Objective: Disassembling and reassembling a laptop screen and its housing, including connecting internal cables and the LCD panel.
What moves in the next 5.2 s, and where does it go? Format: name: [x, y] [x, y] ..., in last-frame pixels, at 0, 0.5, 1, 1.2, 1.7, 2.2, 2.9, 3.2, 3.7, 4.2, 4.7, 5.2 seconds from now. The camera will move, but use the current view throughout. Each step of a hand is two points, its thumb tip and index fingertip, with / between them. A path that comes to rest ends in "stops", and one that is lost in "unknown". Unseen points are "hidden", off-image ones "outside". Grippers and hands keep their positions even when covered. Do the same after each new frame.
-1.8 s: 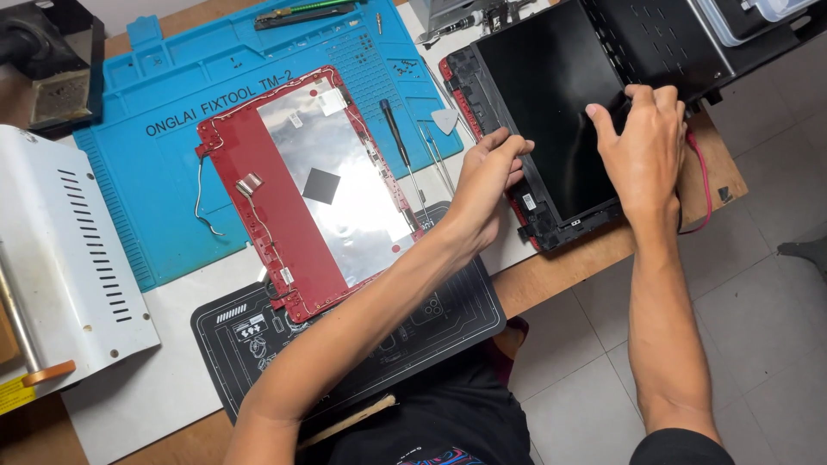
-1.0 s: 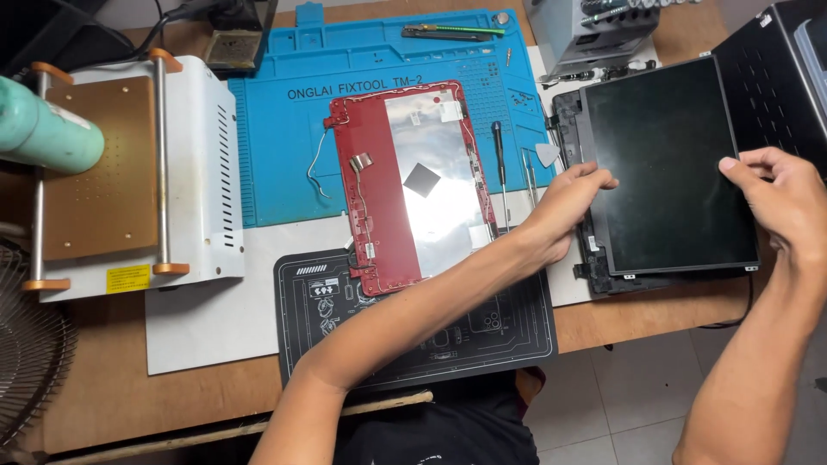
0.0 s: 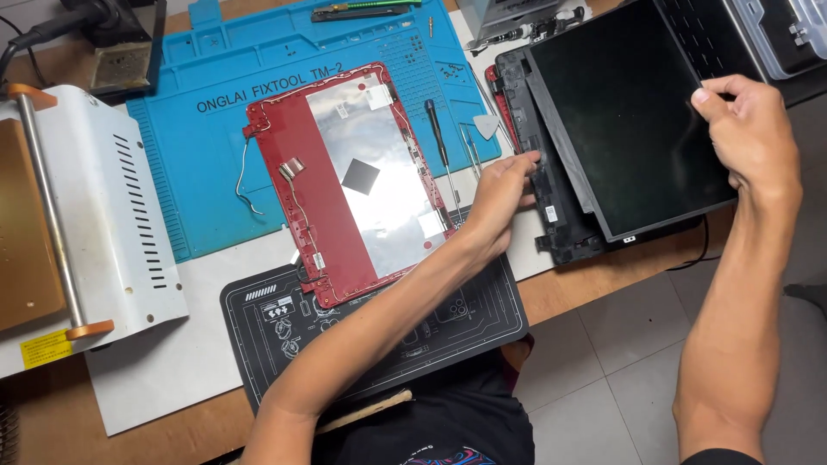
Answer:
LCD screen panel: [636, 119] [629, 129] [679, 123] [689, 119] [754, 65] [665, 121] [392, 210] [360, 209] [331, 205] [325, 189] [326, 173] [218, 250]
left hand: [530, 162]/[542, 152] [533, 158]/[542, 155] [529, 160]/[542, 158] [530, 161]/[543, 160] [524, 178]/[538, 170] [534, 165]/[548, 150] [336, 204]/[338, 175] [303, 205]/[306, 177] [270, 202]/[271, 170] [255, 198]/[260, 168] [262, 216]/[232, 169] [209, 245]/[216, 256]
right hand: [701, 94]/[692, 96] [679, 117]/[668, 99] [726, 113]/[706, 94] [730, 110]/[704, 95] [724, 100]/[693, 117] [697, 121]/[698, 80] [607, 78]/[583, 58] [584, 75]/[555, 47] [577, 76]/[552, 54] [463, 137]/[449, 118] [383, 232]/[356, 165] [332, 269]/[317, 241]

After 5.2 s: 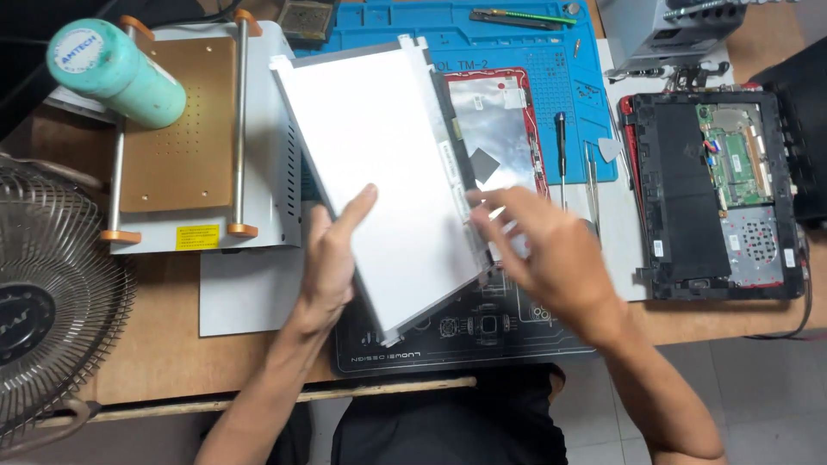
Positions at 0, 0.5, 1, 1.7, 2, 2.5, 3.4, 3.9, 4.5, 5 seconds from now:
LCD screen panel: [385, 183] [356, 213] [348, 164] [357, 167] [353, 166] [358, 165] [362, 166] stops
display cable with connector: [424, 140] [424, 140] [421, 142] [437, 142] [440, 146] [430, 143] [432, 146] [433, 151] stops
left hand: [389, 175]/[374, 191] [350, 186]/[322, 195] [346, 147]/[315, 151] [344, 156]/[319, 157] [349, 155]/[324, 160] [354, 159]/[331, 164] [357, 162]/[334, 166] [358, 165]/[334, 166] [352, 168]/[328, 170] [354, 170]/[334, 173]
right hand: [476, 228]/[468, 200] [508, 162]/[506, 144] [425, 146]/[416, 134] [440, 143]/[444, 144] [439, 144]/[441, 141] [433, 146]/[432, 138] [437, 146]/[435, 138] [435, 150]/[435, 141] stops

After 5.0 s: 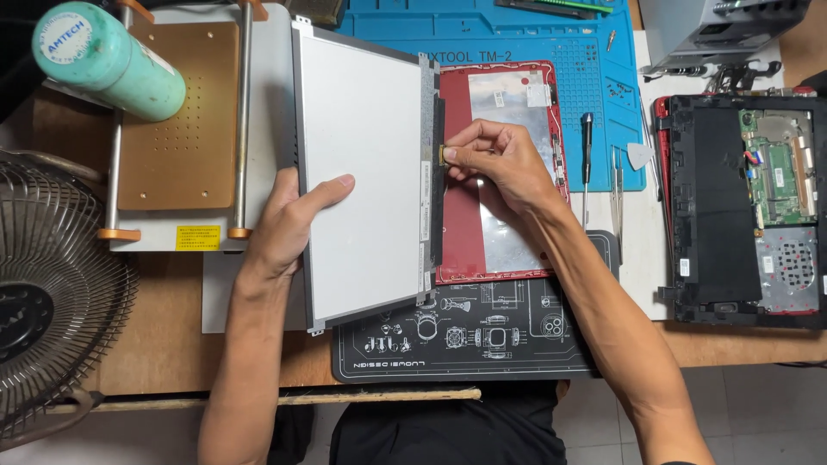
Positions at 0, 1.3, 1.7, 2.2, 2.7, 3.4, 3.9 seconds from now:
right hand: [443, 156]/[445, 144] [447, 152]/[445, 139] [447, 154]/[445, 141] [438, 155]/[439, 141] [439, 156]/[439, 141] [440, 156]/[440, 144] [446, 140]/[438, 135]

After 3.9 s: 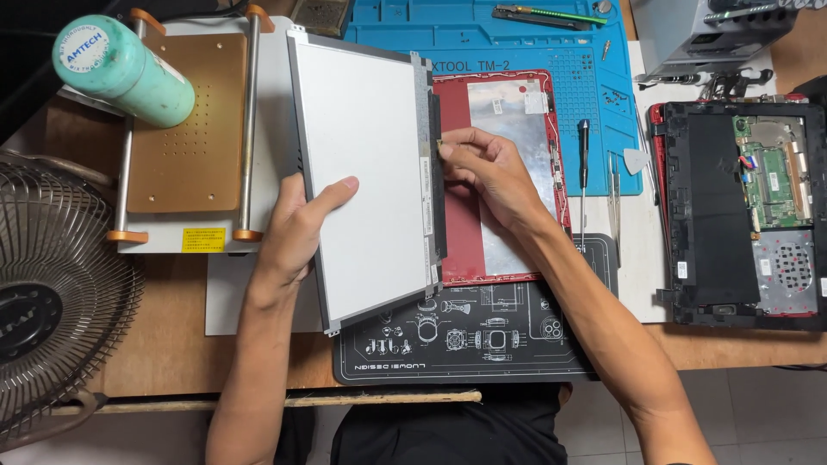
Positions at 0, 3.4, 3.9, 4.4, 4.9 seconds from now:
LCD screen panel: [370, 178] [376, 194] stops
display cable with connector: [441, 147] [448, 171] stops

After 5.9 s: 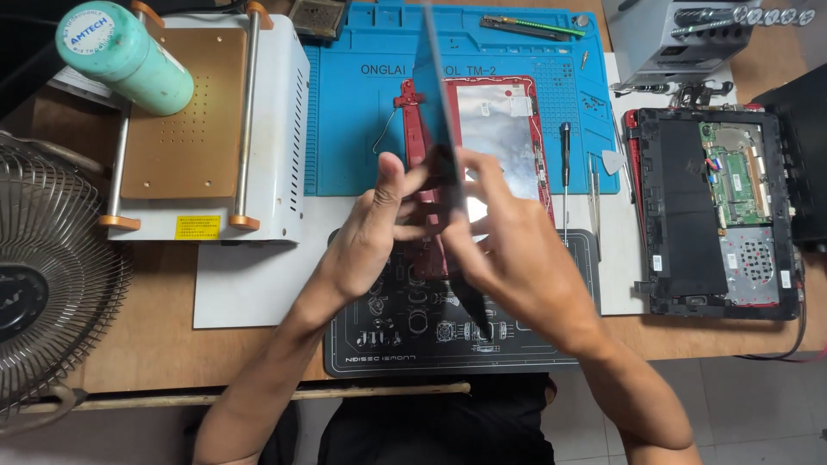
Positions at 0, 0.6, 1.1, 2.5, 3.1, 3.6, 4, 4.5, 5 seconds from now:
LCD screen panel: [448, 161] [511, 160] [493, 171] [493, 167] [483, 169] stops
display cable with connector: [445, 147] [445, 147] [445, 147] [421, 156] [416, 152] stops
left hand: [389, 164]/[457, 154] [402, 154]/[405, 129] [411, 174]/[412, 144] [414, 183]/[422, 165] [420, 187]/[425, 170] [436, 206]/[432, 177] [436, 206]/[431, 179] [434, 206]/[433, 183] [454, 263]/[445, 206]
right hand: [449, 219]/[443, 158] [571, 174]/[565, 141] [549, 178]/[541, 149] [543, 167]/[537, 131] [532, 179]/[530, 146] [533, 178]/[529, 142] [526, 177]/[535, 142] [489, 206]/[536, 139] [494, 200]/[532, 147]

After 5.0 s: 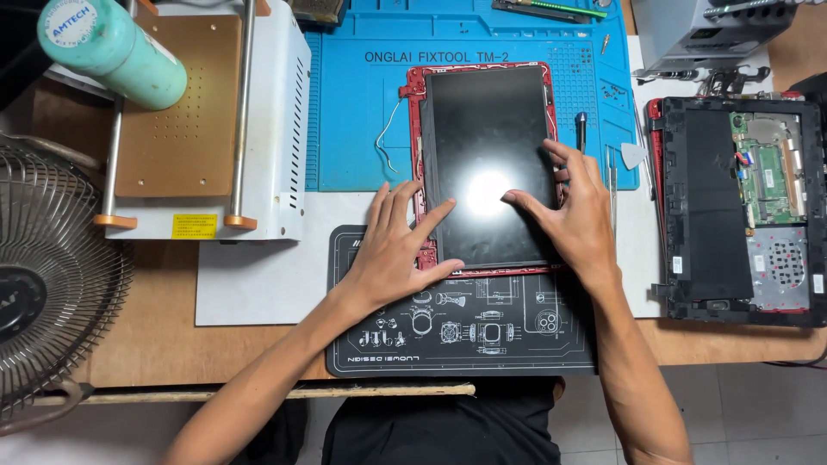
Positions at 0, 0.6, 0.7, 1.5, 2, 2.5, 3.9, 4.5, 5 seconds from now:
left hand: [460, 262]/[451, 202] [458, 263]/[454, 203] [457, 262]/[454, 203] [455, 259]/[453, 205] [459, 261]/[427, 207] [450, 246]/[424, 195] [455, 242]/[446, 199] stops
right hand: [504, 196]/[546, 140] [521, 186]/[551, 147] [523, 185]/[550, 149] [530, 186]/[556, 160] [535, 184]/[563, 163] [555, 171]/[588, 163] [553, 174]/[577, 176] [554, 178]/[570, 181] [539, 175]/[559, 173]

